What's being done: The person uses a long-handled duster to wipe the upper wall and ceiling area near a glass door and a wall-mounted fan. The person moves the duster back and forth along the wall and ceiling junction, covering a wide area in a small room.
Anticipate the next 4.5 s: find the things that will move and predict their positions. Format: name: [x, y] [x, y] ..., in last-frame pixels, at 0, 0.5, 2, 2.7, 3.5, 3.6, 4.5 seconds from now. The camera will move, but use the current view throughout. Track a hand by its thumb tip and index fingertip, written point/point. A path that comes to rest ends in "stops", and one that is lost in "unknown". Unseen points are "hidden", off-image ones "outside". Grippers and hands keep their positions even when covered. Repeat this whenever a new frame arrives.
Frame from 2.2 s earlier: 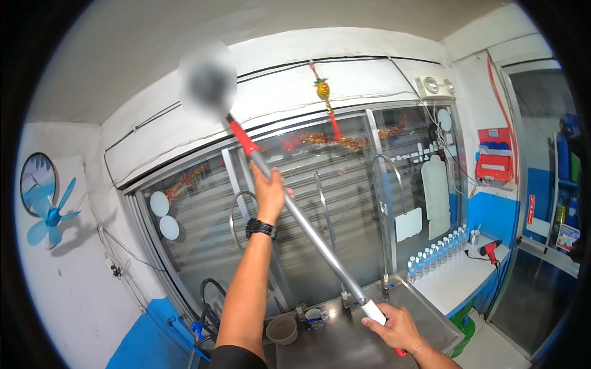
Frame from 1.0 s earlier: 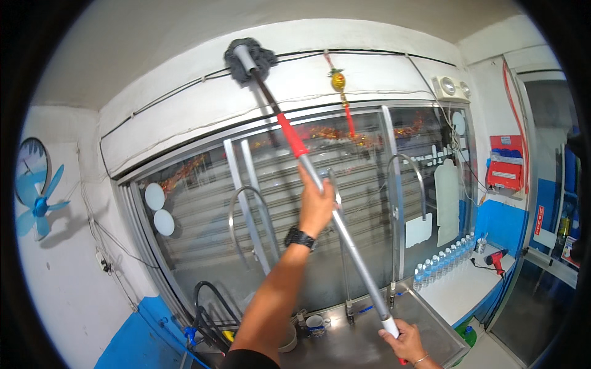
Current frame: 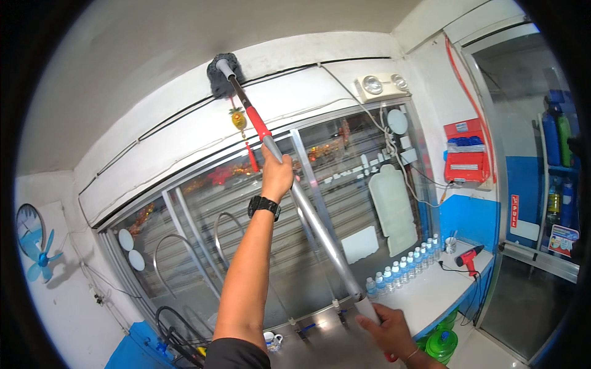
long-handled gray mop duster: [299, 195] [334, 194] [366, 174] [356, 167] [344, 162] [349, 158] [371, 161]
left hand: [287, 156]/[264, 143] [324, 162]/[301, 148] [362, 160]/[339, 144] [349, 155]/[327, 143] [341, 156]/[320, 143] [348, 154]/[326, 143] [357, 139]/[335, 125]
right hand: [358, 318]/[361, 312] [376, 317]/[379, 312] [404, 269]/[404, 271] [405, 255]/[404, 257] [398, 252]/[396, 254] [403, 249]/[402, 249] [414, 247]/[412, 251]

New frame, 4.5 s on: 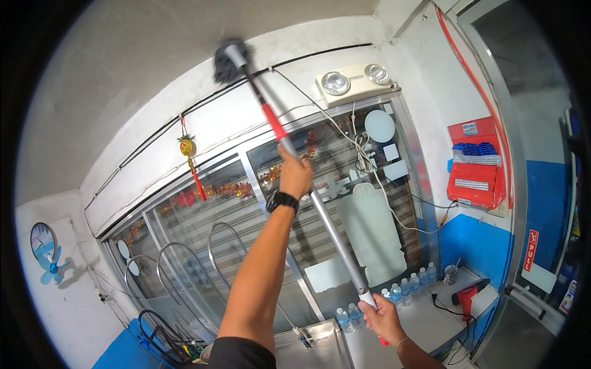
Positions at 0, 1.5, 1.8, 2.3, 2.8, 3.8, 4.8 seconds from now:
long-handled gray mop duster: [313, 192] [347, 186] [448, 167] [525, 155] [405, 175] [421, 178] [249, 219]
left hand: [303, 161]/[275, 147] [330, 142]/[296, 129] [439, 119]/[403, 88] [521, 128]/[488, 90] [379, 133]/[345, 117] [394, 115]/[366, 99] [209, 167]/[195, 163]
right hand: [361, 304]/[363, 306] [400, 324]/[403, 318] [440, 331]/[439, 327] [504, 333]/[503, 329] [457, 312]/[457, 313] [446, 323]/[446, 291] [333, 308]/[326, 277]

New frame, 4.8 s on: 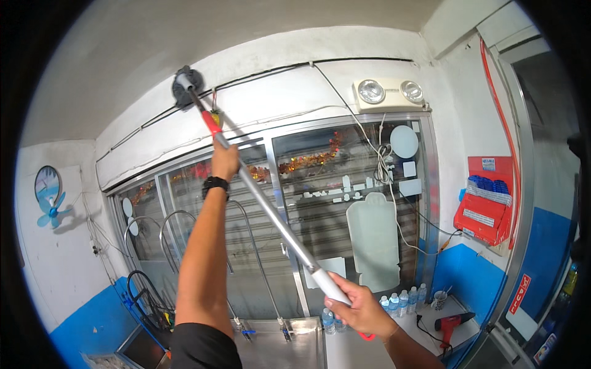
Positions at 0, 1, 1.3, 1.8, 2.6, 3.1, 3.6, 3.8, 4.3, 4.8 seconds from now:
long-handled gray mop duster: [264, 203] [334, 202] [371, 197] [396, 187] [460, 189] [452, 180] [465, 189] [473, 191] [479, 202] [480, 183]
left hand: [234, 145]/[220, 138] [313, 162]/[289, 149] [341, 151]/[317, 137] [386, 146]/[364, 127] [455, 150]/[438, 129] [445, 159]/[426, 139] [456, 156]/[438, 137] [466, 152]/[450, 132] [481, 190]/[466, 169] [475, 160]/[459, 139]
right hand: [327, 304]/[327, 273] [399, 326]/[402, 300] [430, 315]/[435, 287] [415, 323]/[422, 298] [453, 300]/[460, 282] [454, 305]/[458, 287] [473, 290]/[472, 290] [476, 287]/[471, 293] [477, 310]/[473, 315] [487, 282]/[485, 289]

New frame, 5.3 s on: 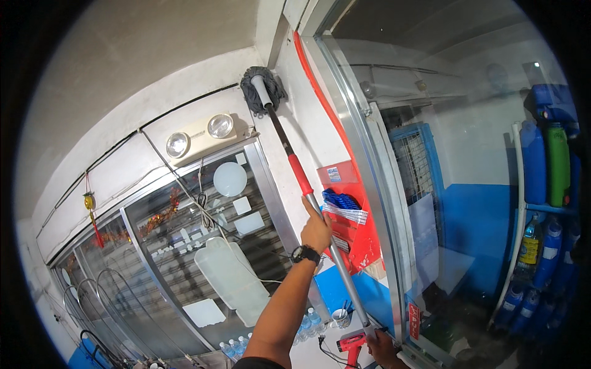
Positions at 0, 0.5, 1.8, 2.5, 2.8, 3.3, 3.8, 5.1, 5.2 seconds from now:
long-handled gray mop duster: [323, 223] [322, 220] [297, 194] [299, 192] [309, 202] [298, 198] [329, 220] [326, 244] [330, 249]
left hand: [326, 215]/[299, 198] [323, 203]/[295, 187] [285, 161]/[271, 156] [293, 161]/[275, 154] [304, 176]/[285, 168] [287, 162]/[263, 156] [324, 193]/[296, 175] [338, 252]/[306, 232] [345, 261]/[312, 242]
right hand: [366, 337]/[367, 338] [368, 329]/[369, 333] [359, 316]/[361, 315] [371, 326]/[375, 327] [378, 330]/[383, 333] [363, 318]/[365, 325] [383, 334]/[378, 344] outside outside

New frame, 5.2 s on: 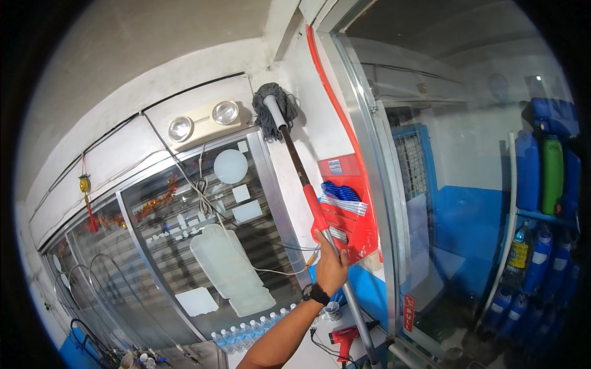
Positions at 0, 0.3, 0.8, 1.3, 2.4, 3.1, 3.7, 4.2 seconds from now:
long-handled gray mop duster: [329, 240] [328, 226] [340, 258] [327, 228] [320, 244] [333, 215] [339, 211] [323, 211]
left hand: [344, 252]/[313, 231] [328, 206]/[303, 183] [354, 270]/[325, 249] [334, 220]/[305, 198] [326, 232]/[300, 206] [336, 217]/[310, 188] [339, 200]/[314, 175] [334, 227]/[309, 198]
right hand: outside [366, 340]/[359, 358] outside [359, 355]/outside outside outside [369, 329]/[364, 333] [348, 356]/[341, 361]

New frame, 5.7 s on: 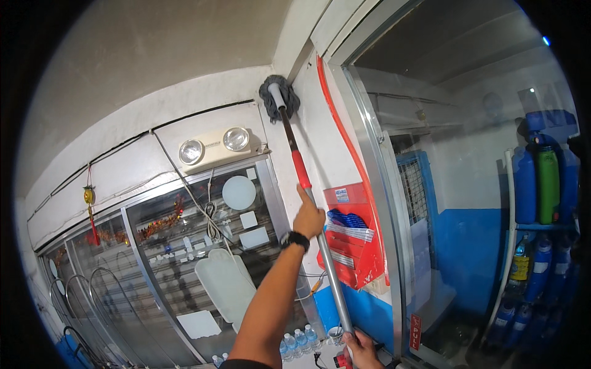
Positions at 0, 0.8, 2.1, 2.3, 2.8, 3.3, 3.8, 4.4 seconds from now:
long-handled gray mop duster: [319, 232] [321, 223] [316, 226] [297, 226] [311, 221] [263, 227] [262, 225] [286, 225]
left hand: [318, 209]/[292, 184] [314, 183]/[289, 160] [307, 199]/[279, 177] [285, 200]/[255, 182] [302, 192]/[274, 170] [250, 198]/[220, 181] [243, 190]/[213, 176] [277, 194]/[249, 171]
right hand: [345, 334]/[342, 343] [347, 314]/[346, 325] [353, 318]/[355, 330] [351, 310]/[354, 321] [348, 311]/[351, 320] [317, 312]/[322, 319] [324, 305]/[327, 312] [321, 318]/[323, 327]

